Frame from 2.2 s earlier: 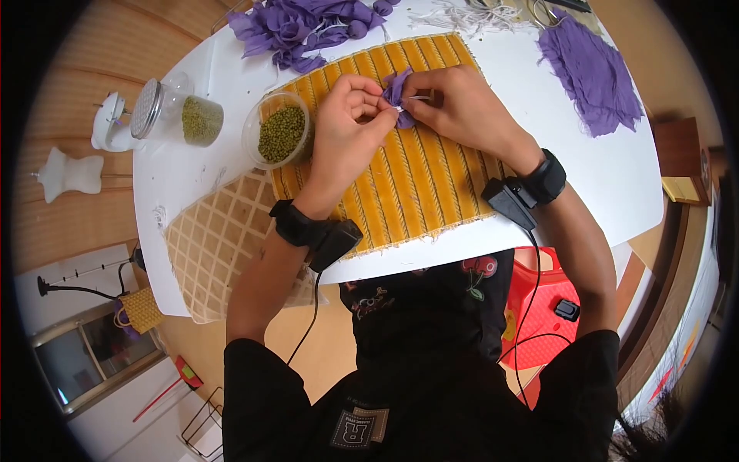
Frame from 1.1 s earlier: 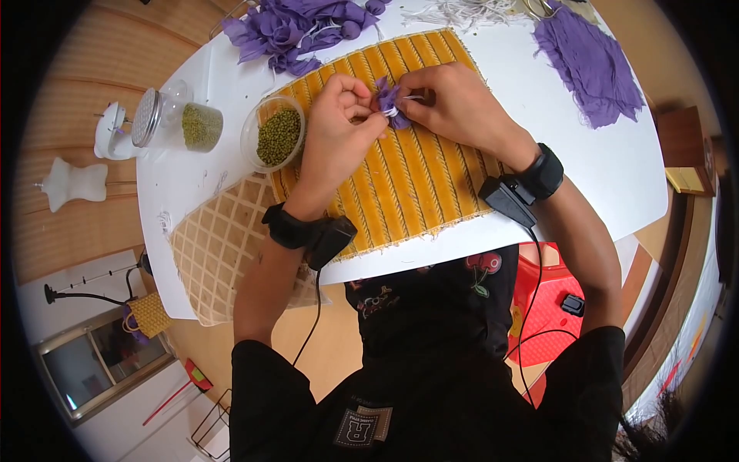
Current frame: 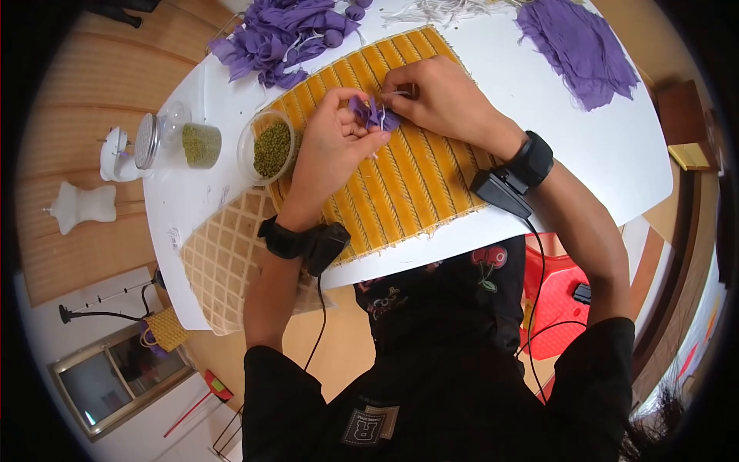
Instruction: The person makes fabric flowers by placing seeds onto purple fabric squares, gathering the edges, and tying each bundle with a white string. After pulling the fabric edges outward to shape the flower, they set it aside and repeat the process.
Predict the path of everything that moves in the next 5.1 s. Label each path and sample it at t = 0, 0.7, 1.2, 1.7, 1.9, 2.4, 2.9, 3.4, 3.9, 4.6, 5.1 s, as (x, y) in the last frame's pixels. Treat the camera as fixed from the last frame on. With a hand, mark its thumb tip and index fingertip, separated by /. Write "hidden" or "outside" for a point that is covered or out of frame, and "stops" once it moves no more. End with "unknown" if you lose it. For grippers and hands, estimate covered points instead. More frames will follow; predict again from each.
purple fabric bundle: (374, 114) (387, 125) (383, 126) (374, 125) (382, 108) (389, 104) (391, 104) (395, 103) (390, 103) (384, 92) (386, 101)
white string: (382, 113) (387, 103) (391, 96) (378, 130) (386, 119) (385, 121) (382, 116) (382, 114) (381, 112) (380, 113) (386, 113)
left hand: (387, 133)/(368, 103) (386, 136)/(389, 117) (385, 136)/(395, 113) (387, 133)/(384, 113) (389, 127)/(386, 112) (389, 130)/(380, 113) (385, 126)/(377, 110) (385, 125)/(378, 114) (379, 121)/(378, 119) (380, 121)/(379, 120) (385, 128)/(383, 127)
right hand: (393, 98)/(391, 93) (389, 103)/(388, 97) (390, 101)/(384, 98) (386, 133)/(375, 110) (382, 106)/(383, 99) (389, 100)/(394, 105) (398, 99)/(385, 105) (387, 107)/(385, 106) (389, 94)/(383, 94) (384, 96)/(379, 86) (386, 98)/(388, 91)

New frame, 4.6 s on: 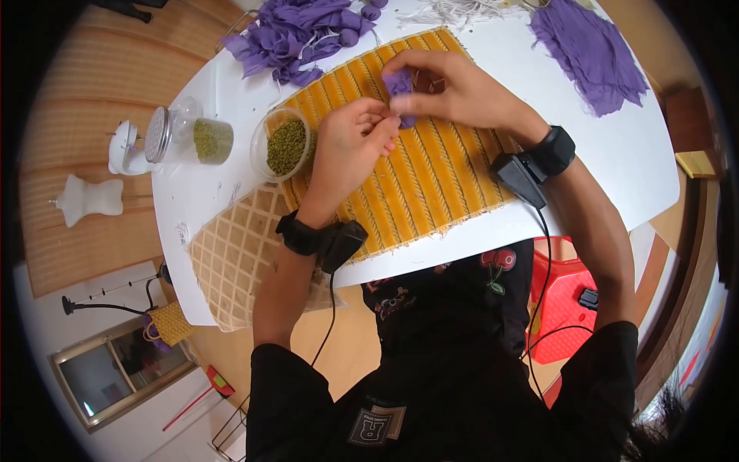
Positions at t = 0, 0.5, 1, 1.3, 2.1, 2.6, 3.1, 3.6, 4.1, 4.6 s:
purple fabric bundle: (401, 92) (403, 102) (402, 100) (403, 97) (402, 121) stops
white string: (396, 113) (402, 114) (398, 109) (400, 105) (388, 113) (384, 114) (384, 111) (391, 102) (396, 101) (390, 100)
left hand: (396, 122)/(395, 121) (401, 128)/(399, 128) (391, 121)/(388, 118) (390, 119)/(387, 118) (386, 122)/(384, 112) (377, 122)/(368, 108) (378, 97)/(365, 87) (388, 112)/(383, 102) (395, 117)/(390, 110) (389, 112)/(384, 108)
right hand: (401, 96)/(396, 87) (403, 99)/(404, 92) (401, 89)/(408, 99) (406, 89)/(399, 83) (399, 114)/(398, 102) (401, 106)/(397, 100) (395, 114)/(393, 109) (397, 105)/(394, 106) stops

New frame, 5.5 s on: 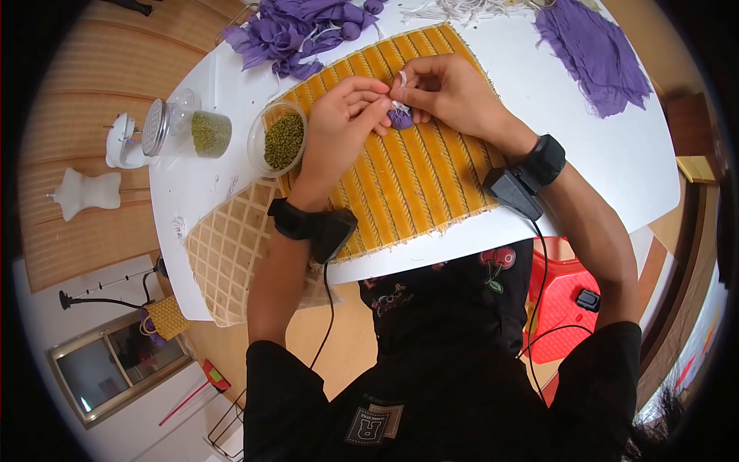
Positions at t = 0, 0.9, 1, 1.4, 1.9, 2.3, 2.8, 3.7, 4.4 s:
purple fabric bundle: (401, 117) (400, 118) (400, 118) (402, 116) (400, 113) (401, 112) (402, 110) (409, 114) (401, 97)
left hand: (390, 105)/(387, 91) (394, 107)/(390, 106) (392, 108)/(388, 105) (388, 110)/(384, 106) (388, 104)/(381, 99) (391, 103)/(381, 94) (390, 114)/(384, 93) (397, 116)/(392, 112) (395, 114)/(387, 117)
right hand: (396, 93)/(400, 99) (395, 94)/(398, 101) (394, 94)/(397, 101) (402, 104)/(398, 100) (403, 100)/(398, 99) (406, 99)/(398, 96) (407, 96)/(399, 91) (414, 101)/(401, 88) (427, 102)/(424, 98)

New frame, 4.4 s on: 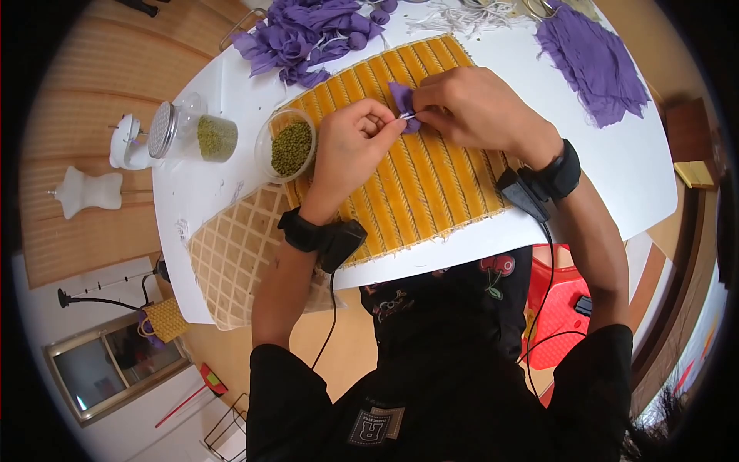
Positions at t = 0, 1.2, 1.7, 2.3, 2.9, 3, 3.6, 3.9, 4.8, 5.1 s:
purple fabric bundle: (405, 107) (406, 103) (380, 37) hidden hidden hidden hidden hidden hidden hidden
white string: (406, 117) (413, 105) (380, 33) hidden hidden hidden hidden hidden hidden hidden
left hand: (400, 124)/(392, 127) (400, 124)/(393, 117) (381, 115)/(370, 96) (388, 117)/(384, 111) stops
right hand: (430, 113)/(428, 109) (428, 77)/(423, 69) (388, 56)/(390, 27) (575, 64)/(580, 52) (595, 41)/(600, 43) (596, 37)/(601, 41) (599, 29)/(600, 33) (598, 62)/(603, 59) (621, 51)/(623, 48) (608, 9)/(611, 12)

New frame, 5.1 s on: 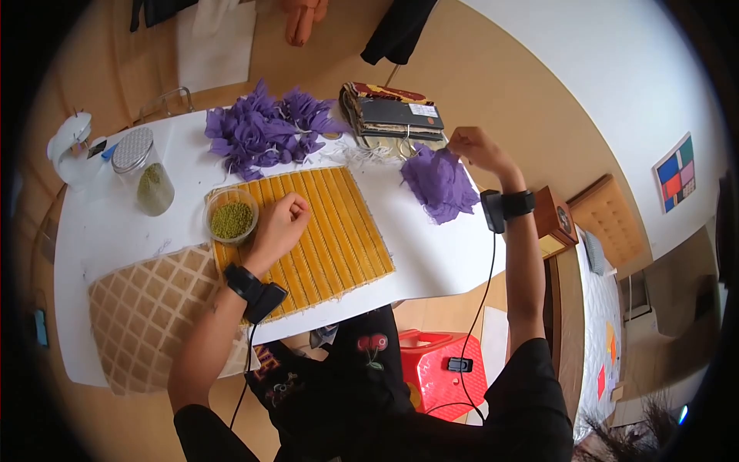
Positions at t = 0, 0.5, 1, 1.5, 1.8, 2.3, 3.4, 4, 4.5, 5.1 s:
purple fabric square: (440, 181) (311, 232) (292, 221) (284, 249) (287, 252) (283, 236) (288, 235) (279, 229) (283, 236) (268, 227)
pinch of green mung beans: hidden hidden hidden hidden hidden (230, 210) (289, 227) stops
left hand: (305, 212)/(304, 210) (298, 185)/(326, 187) (284, 198)/(313, 201) (278, 205)/(303, 209) (291, 218)/(306, 208) (281, 193)/(311, 197) (288, 197)/(307, 198) (290, 194)/(301, 195) (288, 201)/(302, 202) (288, 188)/(305, 194)
right hand: (451, 149)/(453, 150) (342, 147)/(353, 158) (317, 151)/(317, 149) (233, 231)/(217, 224) (237, 221)/(220, 222) (231, 216)/(229, 213) (297, 213)/(289, 213) (292, 192)/(287, 195) (233, 213)/(224, 210) (265, 185)/(261, 182)

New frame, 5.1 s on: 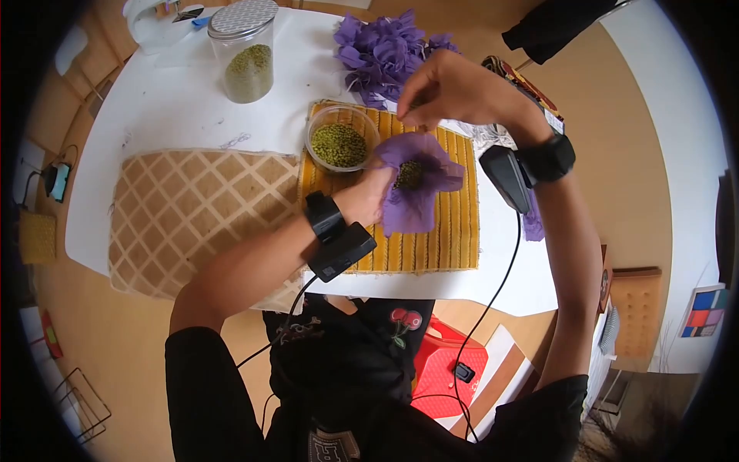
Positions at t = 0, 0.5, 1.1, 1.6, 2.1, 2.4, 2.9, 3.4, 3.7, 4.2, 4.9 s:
purple fabric square: (413, 181) (413, 185) (411, 184) (413, 185) (412, 183) (412, 185) (414, 182) (418, 178) (418, 180) (414, 173) (422, 168)
left hand: (427, 139)/(441, 155) (419, 141)/(438, 155) (420, 139)/(435, 157) (422, 142)/(432, 156) (419, 143)/(435, 154) (415, 136)/(426, 145) (422, 144)/(439, 158) (419, 142)/(434, 151) (424, 139)/(444, 147) (425, 141)/(443, 154) (414, 144)/(428, 148)
right hand: (409, 125)/(403, 119) (421, 154)/(414, 149) (386, 131)/(377, 128) (413, 146)/(419, 154) (392, 129)/(397, 138) (377, 132)/(379, 137) (434, 144)/(425, 140) (446, 139)/(443, 131) (446, 132)/(445, 119) (431, 193)/(429, 181) (446, 177)/(437, 150)

